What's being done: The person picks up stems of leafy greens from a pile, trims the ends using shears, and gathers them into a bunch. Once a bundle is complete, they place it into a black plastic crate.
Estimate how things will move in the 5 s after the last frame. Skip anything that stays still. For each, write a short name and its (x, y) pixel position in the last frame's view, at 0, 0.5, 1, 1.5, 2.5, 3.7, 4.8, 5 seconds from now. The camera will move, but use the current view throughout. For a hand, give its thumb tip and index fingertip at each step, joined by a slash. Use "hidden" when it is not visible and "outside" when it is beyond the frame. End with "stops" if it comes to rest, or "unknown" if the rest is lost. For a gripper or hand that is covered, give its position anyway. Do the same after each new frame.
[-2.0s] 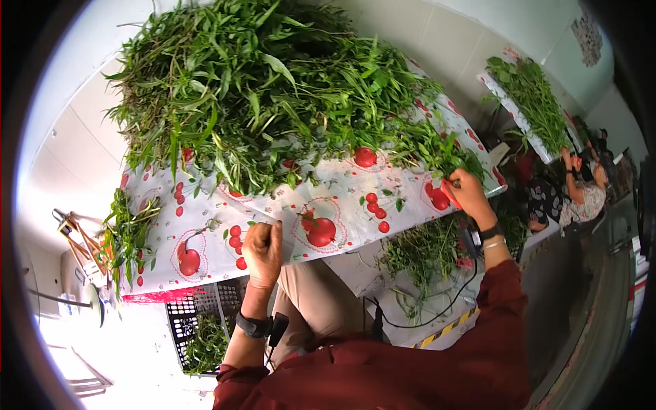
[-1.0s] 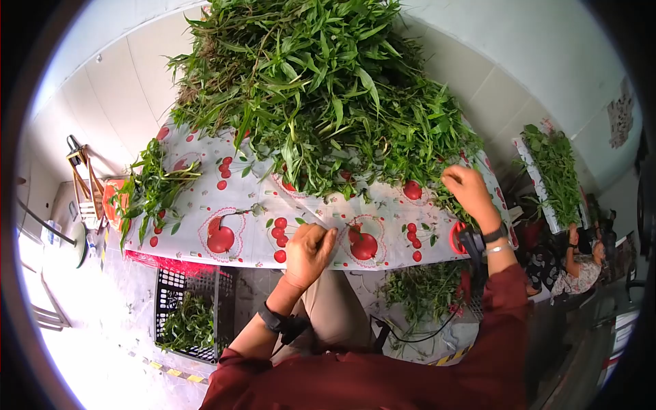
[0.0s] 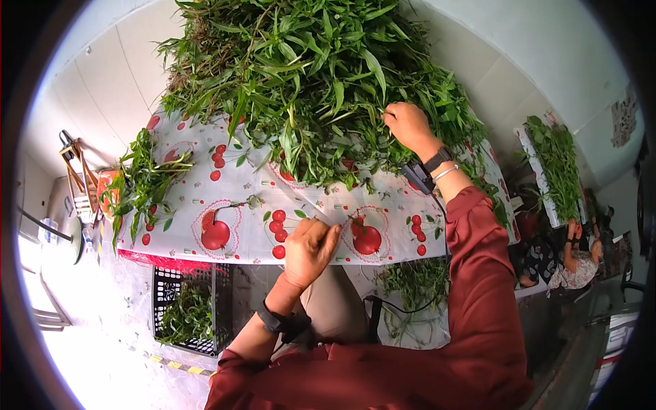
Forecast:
bunch of green stems: (354, 105) (407, 140) (429, 170) (414, 195) (386, 202) (402, 183) (381, 204) (380, 203)
left hand: (335, 230)/(326, 238) (336, 227)/(324, 237) (377, 215)/(376, 218) (397, 163)/(404, 166) (366, 178)/(378, 180) (404, 210)/(406, 211) (385, 205)/(390, 203) (382, 203)/(388, 202)
right hand: (385, 115)/(389, 115) (433, 167)/(438, 167) (458, 207)/(460, 204) (451, 231)/(452, 222) (485, 188)/(479, 185) (402, 199)/(399, 200) (470, 156)/(471, 157) (479, 181)/(482, 177)

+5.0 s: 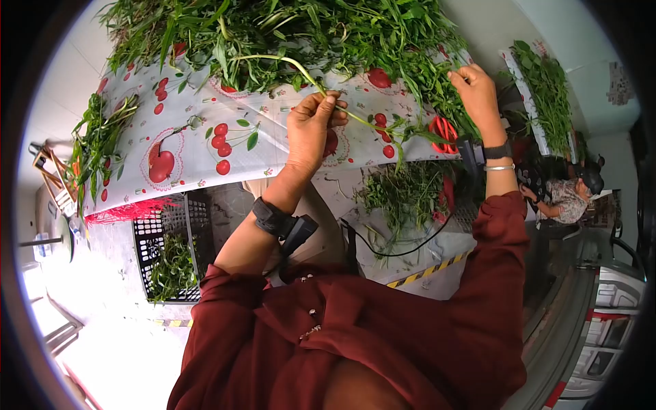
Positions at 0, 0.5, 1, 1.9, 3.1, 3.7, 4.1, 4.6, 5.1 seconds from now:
red-handled shears: (443, 133) (443, 133) (440, 132) (469, 120) (366, 175) (409, 145) (437, 124) stops
bunch of green stems: (330, 98) (326, 100) (330, 103) (312, 99) (318, 99) (318, 99) (320, 98) (329, 100) (340, 90)
left hand: (332, 97)/(340, 97) (322, 97)/(330, 94) (321, 98)/(323, 96) (311, 94)/(320, 91) (305, 95)/(317, 92) (304, 96)/(315, 96) (308, 95)/(320, 96) (317, 98)/(329, 96) (334, 93)/(336, 82)
right hand: (452, 76)/(456, 73) (438, 112)/(438, 108) (443, 138)/(448, 133) (472, 121)/(467, 119) (369, 179)/(353, 194) (400, 138)/(395, 143) (441, 121)/(447, 121) (347, 112)/(343, 106) (353, 93)/(350, 90)

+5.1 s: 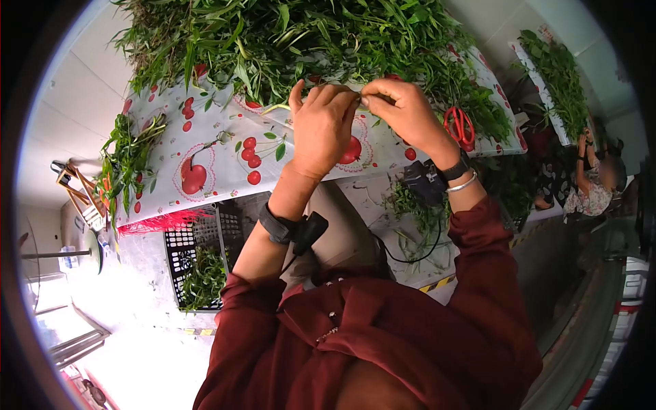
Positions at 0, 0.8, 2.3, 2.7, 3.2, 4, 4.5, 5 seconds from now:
bunch of green stems: (357, 98) (309, 122) (320, 122) (311, 118) (318, 118) (319, 121) (327, 114) (322, 117)
left hand: (351, 102)/(352, 92) (282, 85)/(293, 86) (294, 101)/(308, 102) (297, 99)/(313, 93) (304, 100)/(318, 93) (300, 100)/(314, 95) (307, 102)/(321, 98) (295, 102)/(310, 102)
right hand: (369, 100)/(366, 98) (390, 90)/(390, 84) (389, 101)/(385, 89) (320, 106)/(319, 90) (329, 96)/(330, 98) (328, 96)/(335, 113) (331, 108)/(333, 111) (357, 117)/(360, 125)

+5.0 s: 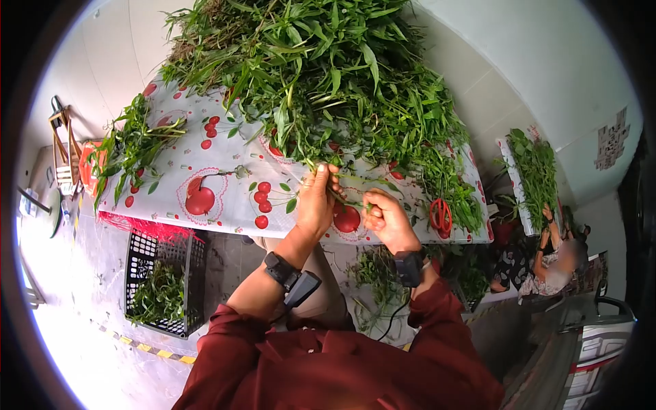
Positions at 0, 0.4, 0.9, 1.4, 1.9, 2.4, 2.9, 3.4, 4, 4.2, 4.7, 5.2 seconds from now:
bunch of green stems: (340, 187) (343, 186) (338, 193) (340, 189) (339, 193) (345, 192) (340, 190) (346, 194) (346, 196) (349, 195) stops
long branching leafy stem: hidden hidden hidden (352, 126) (352, 126) (352, 126) (352, 126) (352, 126) (387, 108) (453, 102) (492, 143) (492, 130)
left hand: (321, 165)/(333, 170) (315, 165)/(328, 172) (313, 165)/(325, 171) (315, 166)/(327, 174) (315, 166)/(327, 174) (319, 165)/(331, 171) (339, 170)/(348, 165) (325, 166)/(337, 169) (329, 168)/(339, 173) (326, 168)/(337, 172) (330, 169)/(341, 170) (325, 166)/(340, 170)
right hand: (369, 194)/(370, 203) (447, 168)/(439, 174) (436, 164)/(439, 159) (363, 122)/(355, 110) (345, 123)/(347, 120) (386, 148)/(394, 147) (351, 200)/(359, 194) (368, 142)/(364, 132) (384, 121)/(395, 121) (439, 108)/(448, 116) (558, 122)/(555, 122) (582, 128)/(581, 135)

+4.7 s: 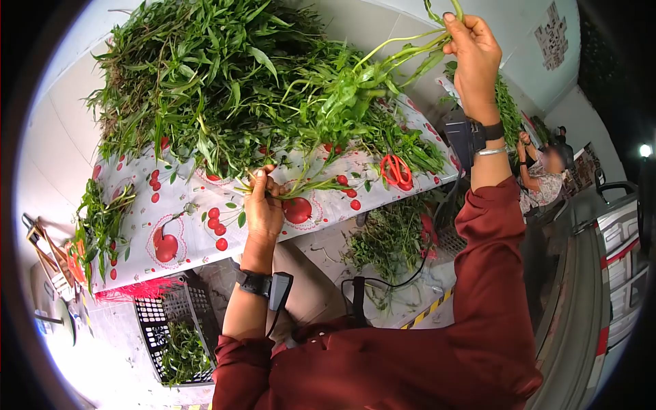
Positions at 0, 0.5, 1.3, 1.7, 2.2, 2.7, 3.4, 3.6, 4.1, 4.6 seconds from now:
bunch of green stems: (290, 189) (291, 189) (285, 190) (271, 184) (287, 178) (286, 178) (277, 183) (278, 183) (283, 186) (291, 180)
long branching leafy stem: (374, 72) (389, 64) (303, 104) hidden hidden hidden hidden hidden hidden hidden
right hand: (450, 19)/(449, 22) (490, 18)/(494, 25) (319, 104)/(329, 98) (271, 175)/(269, 168) (317, 141)/(312, 137) (304, 157)/(299, 150) (282, 171)/(286, 170) (284, 169)/(288, 166) (283, 167)/(288, 165) (300, 124)/(300, 125)

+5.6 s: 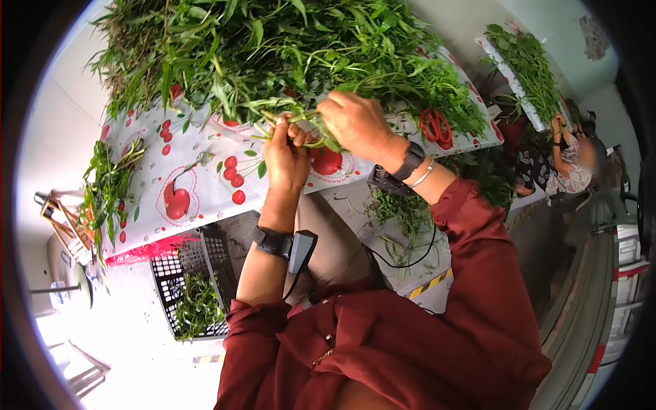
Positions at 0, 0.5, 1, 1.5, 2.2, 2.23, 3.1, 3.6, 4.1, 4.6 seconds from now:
right hand: (327, 118)/(325, 110) (322, 123)/(320, 116) (320, 126)/(318, 118) (327, 123)/(327, 117) (434, 3)/(433, 0) (417, 8)/(416, 5) (261, 108)/(263, 110) (291, 91)/(293, 90) (297, 94)/(298, 101) (362, 84)/(366, 95)

